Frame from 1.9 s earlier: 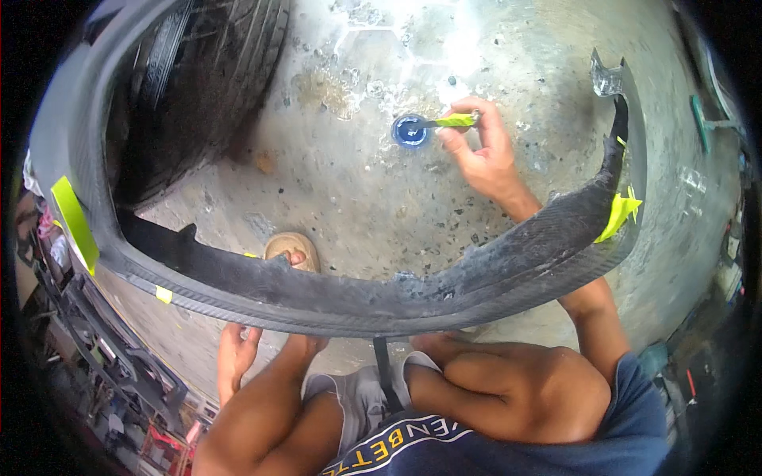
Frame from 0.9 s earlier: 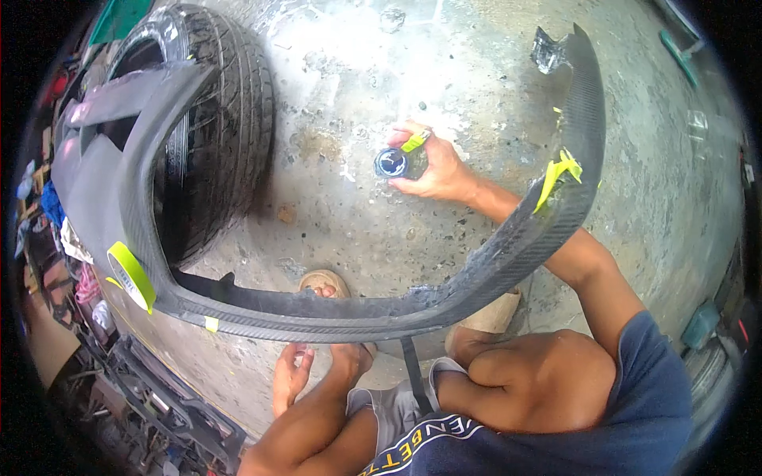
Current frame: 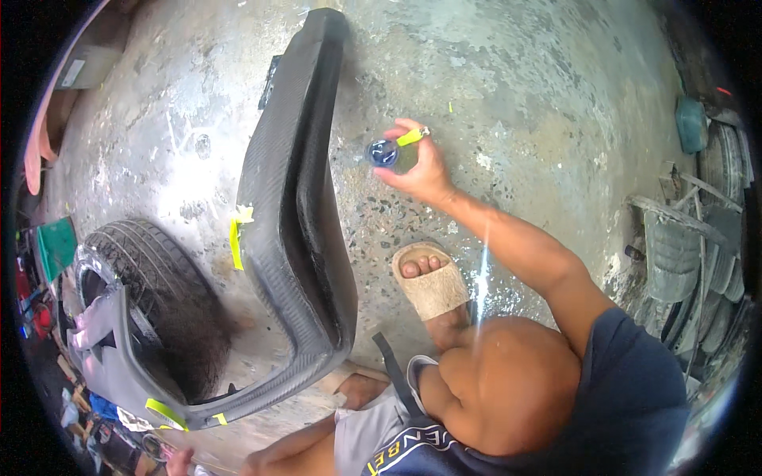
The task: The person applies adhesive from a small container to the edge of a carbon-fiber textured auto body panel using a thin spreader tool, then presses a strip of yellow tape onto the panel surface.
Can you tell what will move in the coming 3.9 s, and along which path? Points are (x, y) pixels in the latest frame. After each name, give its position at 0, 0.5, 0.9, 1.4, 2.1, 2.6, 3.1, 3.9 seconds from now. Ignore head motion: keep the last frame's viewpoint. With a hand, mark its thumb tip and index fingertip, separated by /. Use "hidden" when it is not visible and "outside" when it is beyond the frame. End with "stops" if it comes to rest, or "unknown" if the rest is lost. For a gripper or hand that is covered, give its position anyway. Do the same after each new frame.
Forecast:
thin metal spreader with yellow handle: (407, 139) (417, 138) (417, 136) (411, 147) (406, 156) (407, 158) (409, 153) (417, 155)
left hand: (206, 471)/(185, 452) (223, 442)/(201, 420) (232, 450)/(209, 427) (233, 445)/(213, 424) (235, 444)/(214, 424) (247, 452)/(223, 427) (305, 258)/(244, 213) (303, 261)/(266, 247)
right hand: (377, 174)/(397, 122) (408, 144)/(410, 135) (413, 144)/(413, 133) (411, 150)/(409, 140) (405, 157)/(403, 146) (403, 164)/(400, 153) (406, 159)/(403, 148) (417, 158)/(415, 147)

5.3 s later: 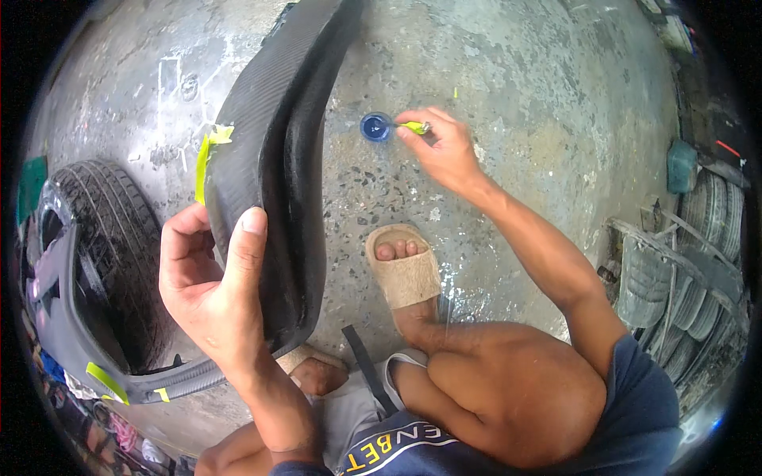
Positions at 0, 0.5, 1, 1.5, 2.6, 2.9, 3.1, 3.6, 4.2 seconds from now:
thin metal spreader with yellow handle: (406, 126) (405, 126) (406, 127) (411, 124) (399, 134) (413, 126) (416, 125) (416, 122) (422, 122)
right hand: (400, 132)/(399, 120) (400, 132)/(397, 121) (400, 134)/(400, 121) (403, 129)/(401, 120) (395, 140)/(393, 128) (408, 132)/(406, 120) (417, 131)/(413, 119) (414, 128)/(413, 116) (421, 126)/(421, 116)

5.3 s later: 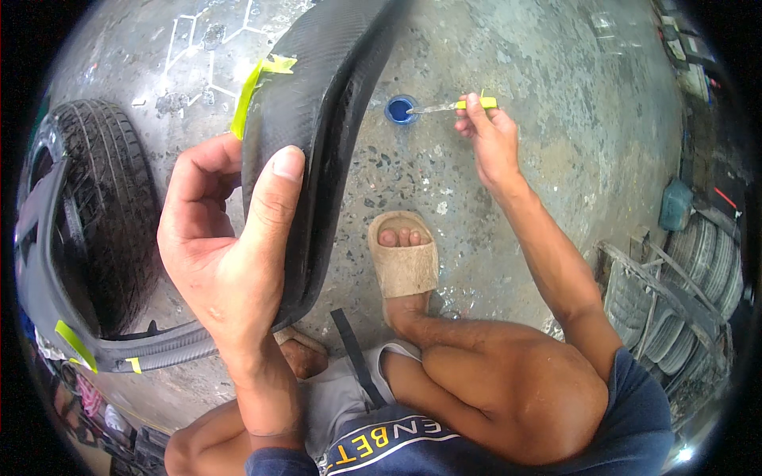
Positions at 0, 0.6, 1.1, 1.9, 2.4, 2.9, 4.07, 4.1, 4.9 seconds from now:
thin metal spreader with yellow handle: (454, 106) (471, 109) (476, 103) (519, 71) outside outside outside outside outside
long strip of yellow tape: (246, 99) (246, 99) (246, 99) (265, 99) (264, 94) (259, 95) (272, 94) stops
left hand: (290, 159)/(255, 149) (288, 157)/(253, 151) (290, 159)/(262, 155) (245, 136)/(253, 142) (244, 130)/(259, 141) (236, 130)/(259, 127) (254, 138)/(271, 100) (257, 138)/(272, 100) (260, 141)/(266, 92)
right hand: (471, 98)/(460, 101) (491, 104)/(479, 103) (505, 94)/(490, 92) (569, 60)/(542, 54) outside outside outside outside outside

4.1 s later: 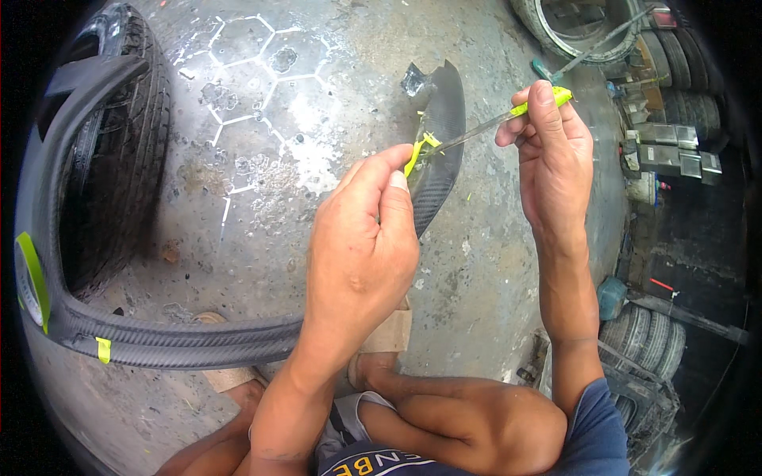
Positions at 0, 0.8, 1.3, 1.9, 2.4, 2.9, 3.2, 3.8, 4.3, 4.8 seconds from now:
thin metal spreader with yellow handle: (502, 118) (508, 117) (509, 120) (525, 177) (437, 193) (436, 197) (450, 205) (483, 209) (483, 204) (512, 163)
long strip of yellow tape: (416, 156) (415, 157) (413, 158) (402, 155) (376, 144) (375, 142) (385, 146) (401, 154) (409, 156) (408, 155)
left hand: (397, 180)/(405, 159) (396, 183)/(407, 152) (395, 184)/(407, 156) (387, 176)/(396, 146) (360, 164)/(361, 136) (366, 164)/(361, 134) (375, 165)/(373, 138) (386, 173)/(386, 145) (401, 179)/(402, 143) (389, 178)/(404, 148)
right hand: (542, 89)/(512, 96) (538, 89)/(513, 97) (538, 93)/(516, 96) (563, 163)/(547, 162) (446, 192)/(443, 188) (451, 195)/(442, 195) (466, 205)/(457, 202) (504, 211)/(495, 204) (505, 203)/(498, 199) (556, 157)/(532, 145)

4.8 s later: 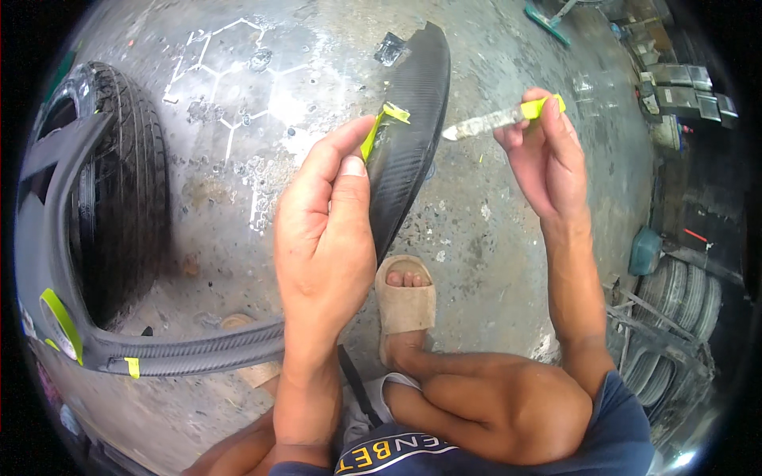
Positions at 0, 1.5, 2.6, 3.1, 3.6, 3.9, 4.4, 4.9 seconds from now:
thin metal spreader with yellow handle: (505, 118) (467, 77) (461, 91) (518, 159) (491, 163) (482, 160) stops
long strip of yellow tape: (373, 133) (381, 131) (371, 136) (359, 139) (345, 144) (350, 146) (358, 141) (371, 137)
left hand: (352, 162)/(369, 127) (363, 160)/(377, 128) (366, 181)/(372, 120) (369, 191)/(368, 115) (359, 203)/(357, 125) (366, 193)/(370, 125) (357, 203)/(335, 112) (363, 213)/(332, 117)
right hand: (555, 104)/(524, 94) (515, 40)/(478, 51) (511, 59)/(473, 74) (531, 148)/(519, 158) (496, 154)/(485, 166) (487, 150)/(475, 162) stops

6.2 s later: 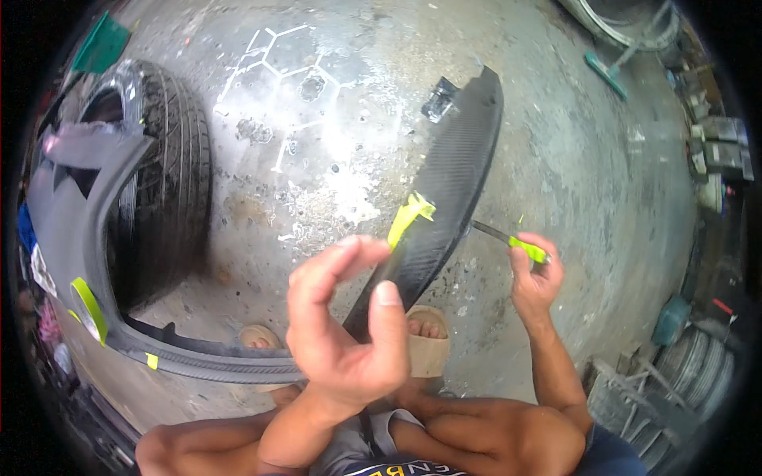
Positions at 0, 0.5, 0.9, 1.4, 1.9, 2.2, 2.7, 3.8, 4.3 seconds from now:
thin metal spreader with yellow handle: (510, 240) (520, 248) (555, 231) (519, 224) (512, 224) (512, 216) (527, 225) (516, 205) (524, 210)
long strip of yellow tape: (402, 221) (413, 232) (406, 226) (407, 226) (394, 226) (394, 226) (394, 226) (412, 209) (408, 219)
left hand: (380, 289)/(347, 243) (391, 294)/(334, 225) (391, 299)/(344, 236) (384, 298)/(346, 240) outside/(209, 445) unknown
right hand: (508, 250)/(516, 240) (520, 254)/(526, 244) (566, 229)/(564, 225) (529, 217)/(528, 219) (524, 211)/(522, 219) (519, 201)/(517, 213) (551, 205)/(539, 214) (525, 193)/(519, 201) (526, 199)/(522, 206)

